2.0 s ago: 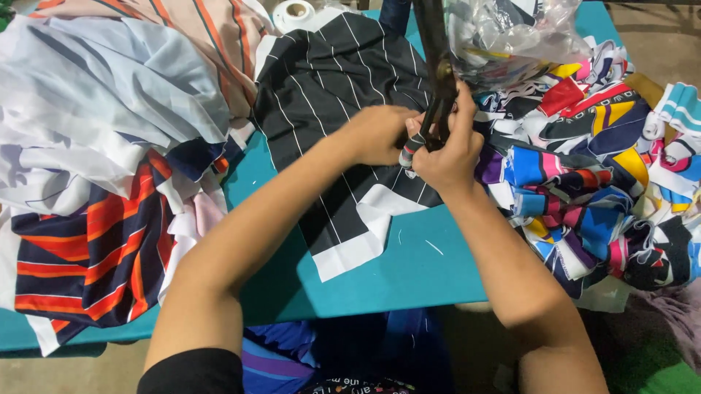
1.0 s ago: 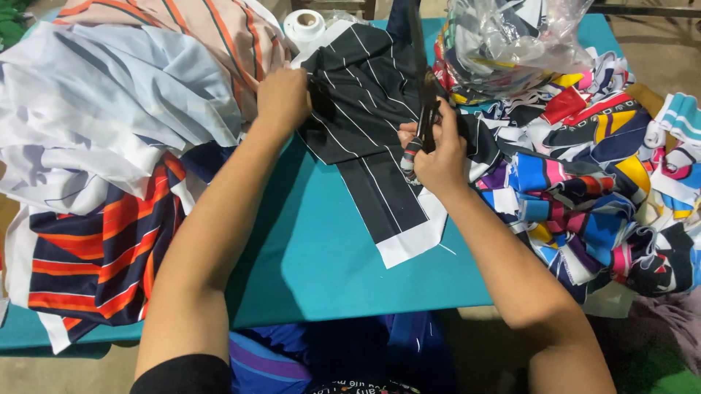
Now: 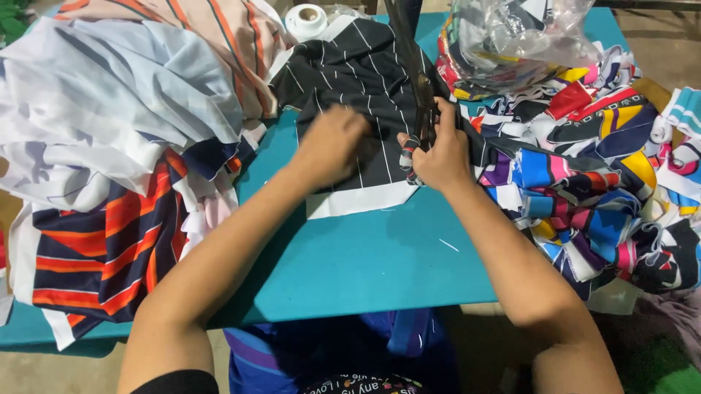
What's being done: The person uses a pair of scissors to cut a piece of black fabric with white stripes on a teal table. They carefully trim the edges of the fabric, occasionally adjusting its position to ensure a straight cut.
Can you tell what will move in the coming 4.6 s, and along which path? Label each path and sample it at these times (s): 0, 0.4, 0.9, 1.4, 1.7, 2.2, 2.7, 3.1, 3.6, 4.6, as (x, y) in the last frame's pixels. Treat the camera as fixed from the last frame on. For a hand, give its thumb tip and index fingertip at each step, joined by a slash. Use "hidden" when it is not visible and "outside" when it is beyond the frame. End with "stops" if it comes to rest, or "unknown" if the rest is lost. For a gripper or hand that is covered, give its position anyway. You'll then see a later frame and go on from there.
large tailor's scissors with cloth-wrapped handle: (422, 88) (424, 93) (413, 86) (429, 87) (411, 87) (402, 97) (426, 103) (436, 129) (444, 129) (438, 125)
left hand: (353, 153)/(363, 127) (381, 170)/(384, 152) (328, 157)/(320, 156) (341, 154)/(348, 130) (341, 162)/(356, 145) (321, 154)/(349, 153) (323, 157)/(347, 157) (329, 157)/(349, 162) (330, 163)/(349, 165) (342, 179)/(352, 150)
right hand: (403, 133)/(429, 100) (395, 136)/(433, 98) (398, 140)/(429, 90) (409, 133)/(439, 95) (395, 142)/(425, 91) (407, 152)/(414, 98) (450, 160)/(442, 103) (416, 192)/(442, 132) (436, 193)/(449, 165) (416, 178)/(434, 155)

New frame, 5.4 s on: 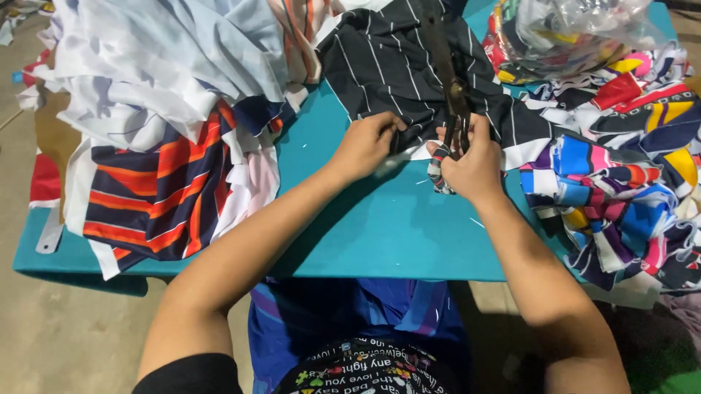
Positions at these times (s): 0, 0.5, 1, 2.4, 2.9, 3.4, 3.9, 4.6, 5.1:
large tailor's scissors with cloth-wrapped handle: (452, 92) (461, 91) (414, 141) (363, 155) (368, 148) (365, 153) stops
left hand: (393, 127)/(403, 125) (386, 125)/(402, 112) (359, 93)/(353, 65) (336, 100)/(335, 52) (338, 82)/(336, 57) (341, 89)/(332, 52) (344, 104)/(334, 54) (338, 109)/(334, 52) (340, 109)/(333, 50)
right hand: (431, 146)/(459, 125) (431, 146)/(464, 102) (455, 163)/(410, 152) (376, 164)/(357, 180) (385, 194)/(360, 177) (379, 192)/(357, 176) (374, 196)/(359, 178) (370, 207)/(359, 181) (365, 205)/(356, 178)

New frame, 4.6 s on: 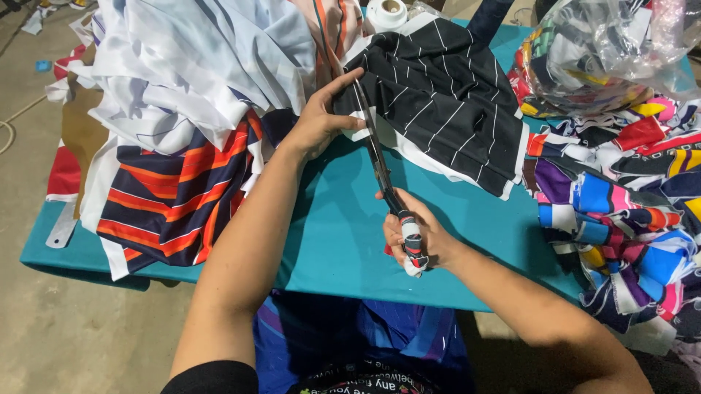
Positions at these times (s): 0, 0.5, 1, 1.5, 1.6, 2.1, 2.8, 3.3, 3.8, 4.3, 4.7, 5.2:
left hand: (363, 127)/(364, 72) (365, 127)/(364, 69) (360, 107)/(358, 71) (367, 124)/(365, 71) (367, 124)/(364, 71) (365, 124)/(365, 73) (360, 106)/(359, 73) (370, 123)/(366, 69) (370, 126)/(364, 72) (364, 102)/(362, 70) (369, 122)/(363, 66) (367, 116)/(364, 67)
right hand: (388, 226)/(376, 198) (382, 223)/(374, 196) (384, 224)/(376, 193) (386, 212)/(378, 194) (385, 222)/(377, 194) (387, 218)/(378, 191) (383, 215)/(376, 195) (393, 212)/(382, 196) (390, 210)/(381, 195) (384, 213)/(380, 194) (386, 210)/(381, 195) (381, 214)/(377, 196)

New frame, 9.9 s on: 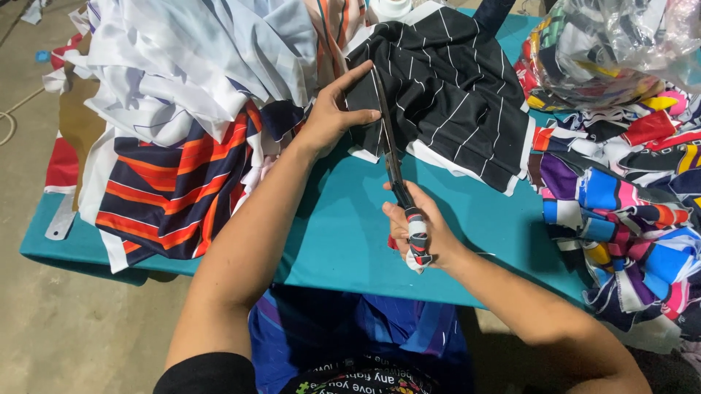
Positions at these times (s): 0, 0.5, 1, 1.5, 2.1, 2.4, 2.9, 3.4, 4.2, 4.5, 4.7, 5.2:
left hand: (379, 116)/(373, 63) (374, 112)/(366, 60) (376, 119)/(370, 62) (374, 111)/(369, 62) (367, 103)/(365, 65) (375, 114)/(369, 63) (380, 113)/(368, 62) (369, 111)/(364, 56) (355, 80)/(360, 71) (350, 102)/(366, 66) (353, 86)/(354, 67) (355, 89)/(352, 60)

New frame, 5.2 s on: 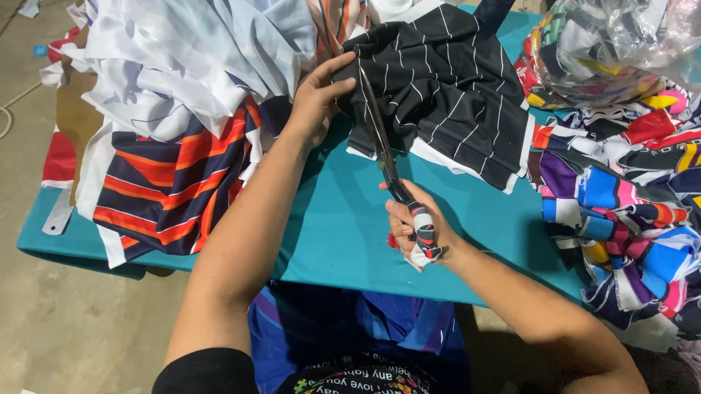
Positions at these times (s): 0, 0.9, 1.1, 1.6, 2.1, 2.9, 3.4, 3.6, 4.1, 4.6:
large tailor's scissors with cloth-wrapped handle: (388, 164) (390, 163) (393, 162) (394, 162) (395, 162) (395, 160) (397, 160) (398, 160) (398, 159) (422, 175)
left hand: (356, 84)/(353, 55) (366, 101)/(357, 51) (374, 104)/(360, 53) (378, 108)/(361, 55) (382, 111)/(365, 56) (371, 91)/(361, 59) (378, 104)/(363, 56) (382, 105)/(365, 56) (382, 110)/(368, 61) (345, 84)/(352, 63)
right hand: (388, 202)/(379, 191) (389, 202)/(382, 187) (390, 201)/(382, 187) (391, 199)/(384, 187) (387, 200)/(384, 186) (391, 196)/(384, 183) (393, 197)/(385, 186) (393, 197)/(387, 184) (389, 198)/(387, 184) (422, 224)/(429, 181)

